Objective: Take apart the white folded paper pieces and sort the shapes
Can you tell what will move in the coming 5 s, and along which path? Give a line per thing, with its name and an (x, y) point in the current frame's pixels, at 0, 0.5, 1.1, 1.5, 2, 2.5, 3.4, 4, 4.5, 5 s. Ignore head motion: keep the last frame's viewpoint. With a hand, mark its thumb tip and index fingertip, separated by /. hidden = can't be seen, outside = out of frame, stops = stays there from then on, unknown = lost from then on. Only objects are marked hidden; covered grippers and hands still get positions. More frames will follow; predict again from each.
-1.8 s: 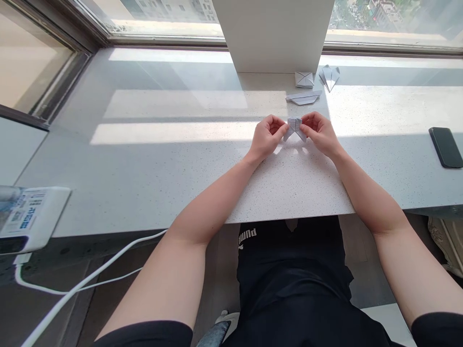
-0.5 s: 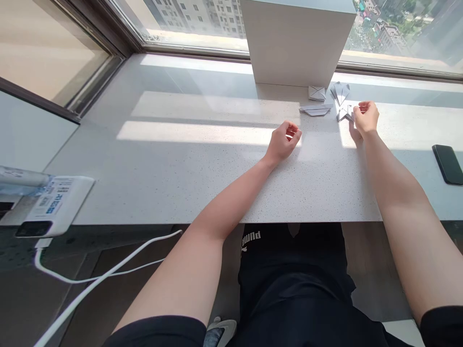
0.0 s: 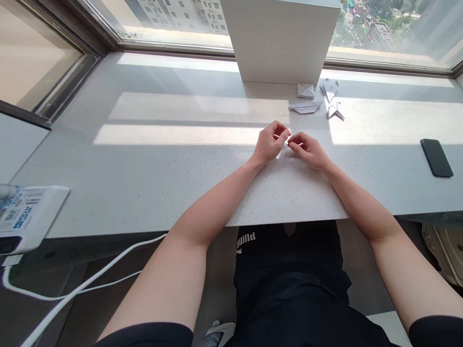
pile of white folded papers: hidden hidden hidden hidden hidden hidden (297, 144) (292, 144) (287, 144) (283, 136)
left hand: (287, 132)/(286, 136) (285, 145)/(282, 147) (284, 145)/(282, 146) (284, 145)/(282, 146) (281, 139)/(278, 140) (278, 129)/(278, 130) (285, 130)/(280, 116) (293, 143)/(287, 118) (287, 127)/(279, 108) (280, 116)/(269, 98)
right hand: (286, 144)/(289, 146) (285, 152)/(288, 152) (286, 151)/(289, 151) (285, 151)/(289, 152) (286, 151)/(290, 152) (352, 95)/(350, 96) (303, 116)/(302, 100) (292, 135)/(292, 119) (288, 154)/(292, 123) (289, 139)/(291, 118)

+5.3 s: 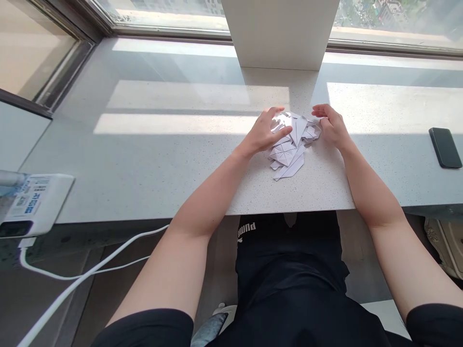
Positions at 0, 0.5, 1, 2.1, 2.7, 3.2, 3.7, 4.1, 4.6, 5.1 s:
pile of white folded papers: (292, 142) (296, 135) (302, 134) (301, 132) (294, 127) (300, 122) (296, 124) (299, 131) (296, 133) (302, 142)
left hand: (294, 131)/(287, 111) (295, 152)/(295, 118) (296, 156)/(296, 118) (297, 155)/(293, 108) (295, 137)/(289, 104) (290, 129)/(286, 113) (292, 123)/(285, 98) (294, 152)/(289, 118) (298, 152)/(292, 115) (304, 165)/(301, 120)
right hand: (308, 118)/(305, 101) (292, 137)/(291, 112) (311, 109)/(308, 103) (313, 115)/(312, 103) (295, 134)/(296, 117) (320, 97)/(314, 107) (312, 123)/(312, 122) (310, 120)/(309, 112) (295, 137)/(296, 116) (305, 118)/(304, 111)

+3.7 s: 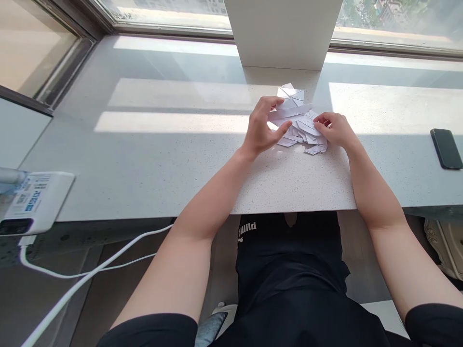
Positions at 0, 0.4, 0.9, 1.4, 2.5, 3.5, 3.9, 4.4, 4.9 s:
pile of white folded papers: (298, 123) (301, 131) (299, 133) (304, 142) (185, 119) (185, 118) (185, 118) (185, 118) (231, 126)
left hand: (294, 123)/(287, 97) (295, 152)/(291, 117) (299, 152)/(294, 114) (306, 165)/(303, 120) (212, 107)/(194, 102) (289, 141)/(292, 129) stops
right hand: (313, 123)/(313, 121) (311, 119)/(311, 112) (297, 137)/(298, 115) (307, 118)/(305, 110) (321, 108)/(320, 108) (296, 135)/(293, 127) stops

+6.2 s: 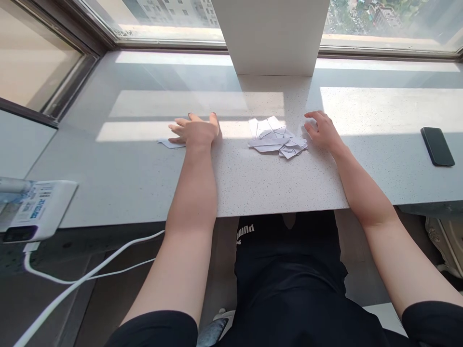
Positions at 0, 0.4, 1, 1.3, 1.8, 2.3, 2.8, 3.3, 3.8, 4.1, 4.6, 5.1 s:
pile of white folded papers: (277, 139) (277, 139) (286, 144) (288, 143) (298, 155) (298, 157) (295, 153) (296, 156) (295, 154) (295, 150) (296, 148) (300, 150)
square folded paper: hidden hidden hidden hidden hidden (293, 144) (287, 133) (282, 130) (261, 135) (257, 132) stops
left hand: (215, 111)/(191, 114) (259, 116)/(246, 111) (281, 118)/(277, 111) (280, 126)/(277, 119) (295, 145)/(295, 124) (293, 152)/(295, 137) (287, 139)/(287, 123) (284, 129)/(279, 112) (266, 126)/(259, 120) (274, 123)/(269, 114) (278, 118)/(275, 117) (293, 150)/(285, 145)
right hand: (304, 125)/(301, 118) (304, 125)/(301, 119) (300, 124)/(298, 119) (297, 125)/(295, 120) (298, 125)/(296, 122) (299, 125)/(295, 120) (291, 130)/(293, 127) (291, 139)/(294, 131) (292, 136)/(294, 132) (292, 130)/(297, 129) (294, 120)/(299, 119) (295, 123)/(299, 119)

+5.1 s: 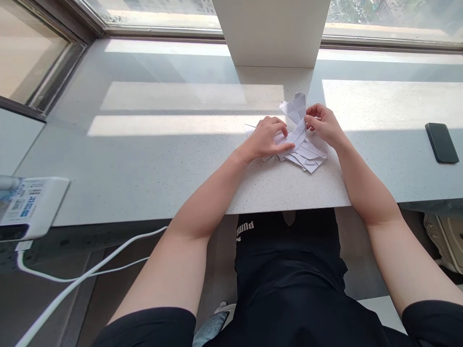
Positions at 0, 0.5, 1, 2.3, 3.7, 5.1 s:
boat-shaped folded paper: (295, 136) (294, 128) (291, 123) (276, 104) (292, 114) (273, 98)
left hand: (293, 146)/(285, 141) (287, 136)/(284, 135) (285, 122)/(282, 123) (260, 95)/(259, 101) (278, 106)/(276, 106) (255, 88)/(255, 97)
right hand: (295, 117)/(299, 113) (305, 123)/(309, 118) (293, 117)/(297, 117) (297, 150)/(304, 143) (301, 111)/(301, 104) (287, 133)/(290, 131)

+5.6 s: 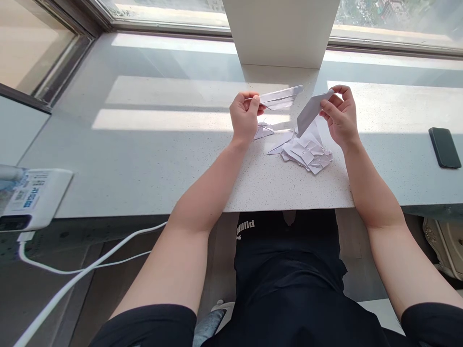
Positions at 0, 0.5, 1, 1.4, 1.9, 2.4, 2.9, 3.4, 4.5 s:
boat-shaped folded paper: (280, 97) (294, 121) (295, 124) (295, 113) (295, 120) (293, 120) (293, 119) (293, 119) (312, 82)
boat-shaped folded paper: (312, 111) (298, 123) (297, 126) (295, 115) (295, 122) (293, 121) (293, 120) (293, 120) (312, 82)
left hand: (265, 87)/(263, 95) (290, 110)/(285, 115) (294, 121)/(289, 119) (280, 108)/(276, 108) (276, 121)/(277, 120) (277, 121)/(275, 118) (283, 118)/(276, 118) (281, 119)/(275, 118) (275, 112)/(271, 108)
right hand: (309, 100)/(313, 91) (298, 115)/(295, 117) (296, 120)/(293, 119) (309, 111)/(308, 103) (311, 118)/(311, 115) (306, 118)/(306, 113) (305, 118)/(305, 114) (304, 118)/(303, 109) (327, 82)/(329, 78)

